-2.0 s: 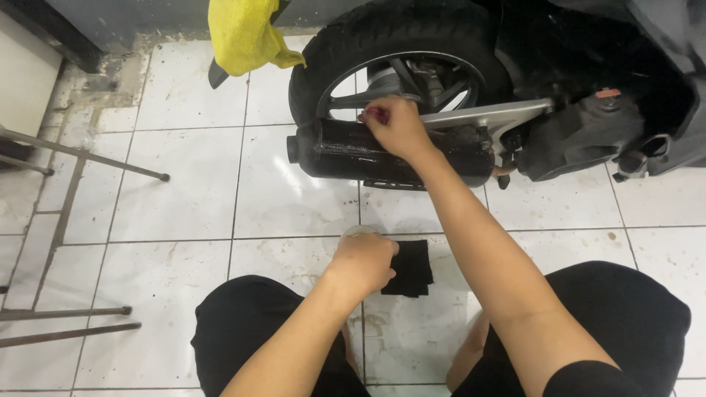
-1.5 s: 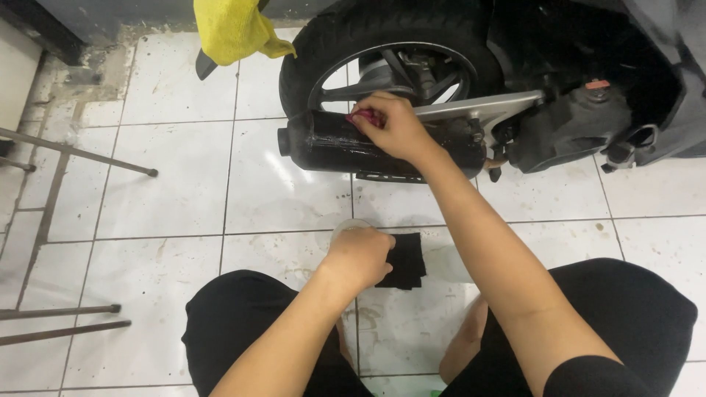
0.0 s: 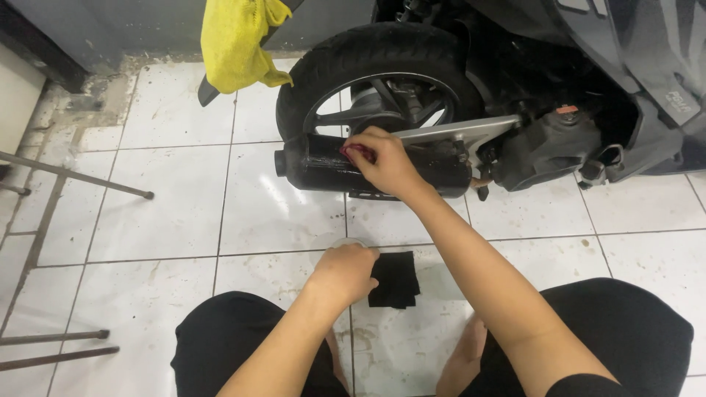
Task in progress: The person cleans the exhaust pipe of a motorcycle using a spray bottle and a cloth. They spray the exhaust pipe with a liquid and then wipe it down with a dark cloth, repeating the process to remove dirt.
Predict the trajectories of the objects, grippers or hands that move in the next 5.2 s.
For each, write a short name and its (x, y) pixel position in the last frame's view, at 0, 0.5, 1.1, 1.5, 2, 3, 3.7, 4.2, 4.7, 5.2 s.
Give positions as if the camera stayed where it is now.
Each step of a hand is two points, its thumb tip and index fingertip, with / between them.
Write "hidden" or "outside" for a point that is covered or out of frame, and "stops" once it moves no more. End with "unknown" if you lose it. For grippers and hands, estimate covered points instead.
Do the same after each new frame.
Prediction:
small dark red cloth: (360, 152) (375, 143) (351, 155) (340, 148) (328, 159) (365, 149) (386, 152) (371, 150) (382, 138) (372, 133)
left hand: (370, 282)/(367, 264) (371, 280)/(366, 265) (371, 281)/(364, 267) (369, 281)/(363, 269) (361, 284)/(359, 278) (370, 286)/(365, 271) (367, 289)/(361, 276) stops
right hand: (349, 151)/(343, 145) (368, 141)/(364, 137) (346, 153)/(340, 146) (331, 147)/(325, 140) (315, 158)/(309, 151) (357, 149)/(352, 142) (381, 154)/(376, 146) (357, 154)/(357, 142) (374, 139)/(371, 134) (366, 136)/(360, 132)

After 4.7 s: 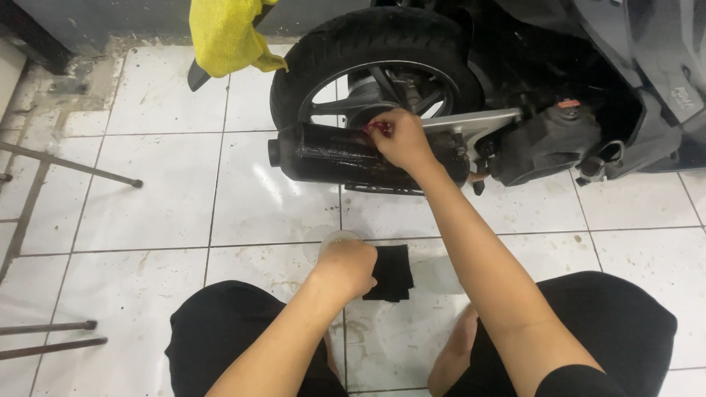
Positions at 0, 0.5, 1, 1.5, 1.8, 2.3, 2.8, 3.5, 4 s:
small dark red cloth: (381, 128) (371, 123) (366, 129) (378, 144) (376, 145) (387, 151) (404, 147) (399, 153) (420, 156)
right hand: (372, 129)/(369, 124) (364, 126)/(358, 122) (359, 130)/(350, 124) (368, 143)/(364, 136) (367, 144)/(361, 138) (375, 154)/(371, 145) (394, 149)/(391, 143) (389, 154)/(386, 149) (410, 155)/(409, 149)

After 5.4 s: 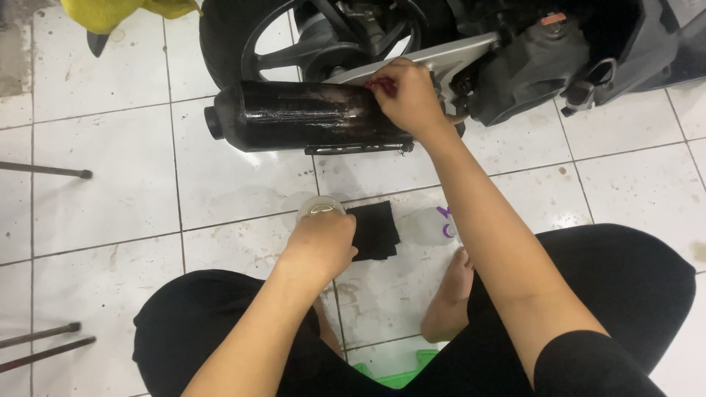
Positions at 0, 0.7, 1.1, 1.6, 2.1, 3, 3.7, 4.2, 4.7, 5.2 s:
small dark red cloth: (382, 85) (387, 94) (408, 104) (425, 111) (418, 108) (412, 115) (441, 111) (439, 115) (441, 118) (446, 122)
right hand: (376, 86)/(370, 82) (380, 92)/(371, 89) (402, 105)/(397, 99) (420, 116)/(412, 112) (410, 105)/(410, 101) (401, 114)/(401, 108) (438, 107)/(439, 103) (437, 113)/(439, 109) (441, 113)/(442, 110) (444, 119)/(445, 117)

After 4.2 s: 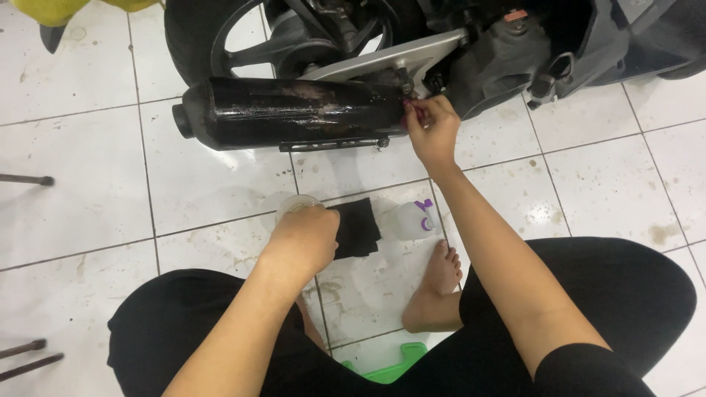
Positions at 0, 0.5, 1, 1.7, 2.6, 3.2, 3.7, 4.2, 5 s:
small dark red cloth: (411, 109) (414, 112) (419, 115) (422, 104) (383, 113) (362, 105) (388, 107) (301, 109) (225, 111)
left hand: (325, 243)/(323, 236) (327, 244)/(323, 238) (327, 245)/(325, 238) (328, 244)/(324, 237) (331, 240)/(326, 235) (313, 239)/(314, 236) (315, 241)/(324, 239) (313, 237)/(320, 236) (294, 249)/(305, 252)
right hand: (410, 107)/(412, 103) (413, 106)/(414, 104) (416, 112)/(417, 111) (424, 94)/(420, 94) (378, 107)/(380, 106) (356, 98)/(358, 99) (384, 102)/(385, 102) (296, 107)/(295, 104) (215, 106)/(212, 104)

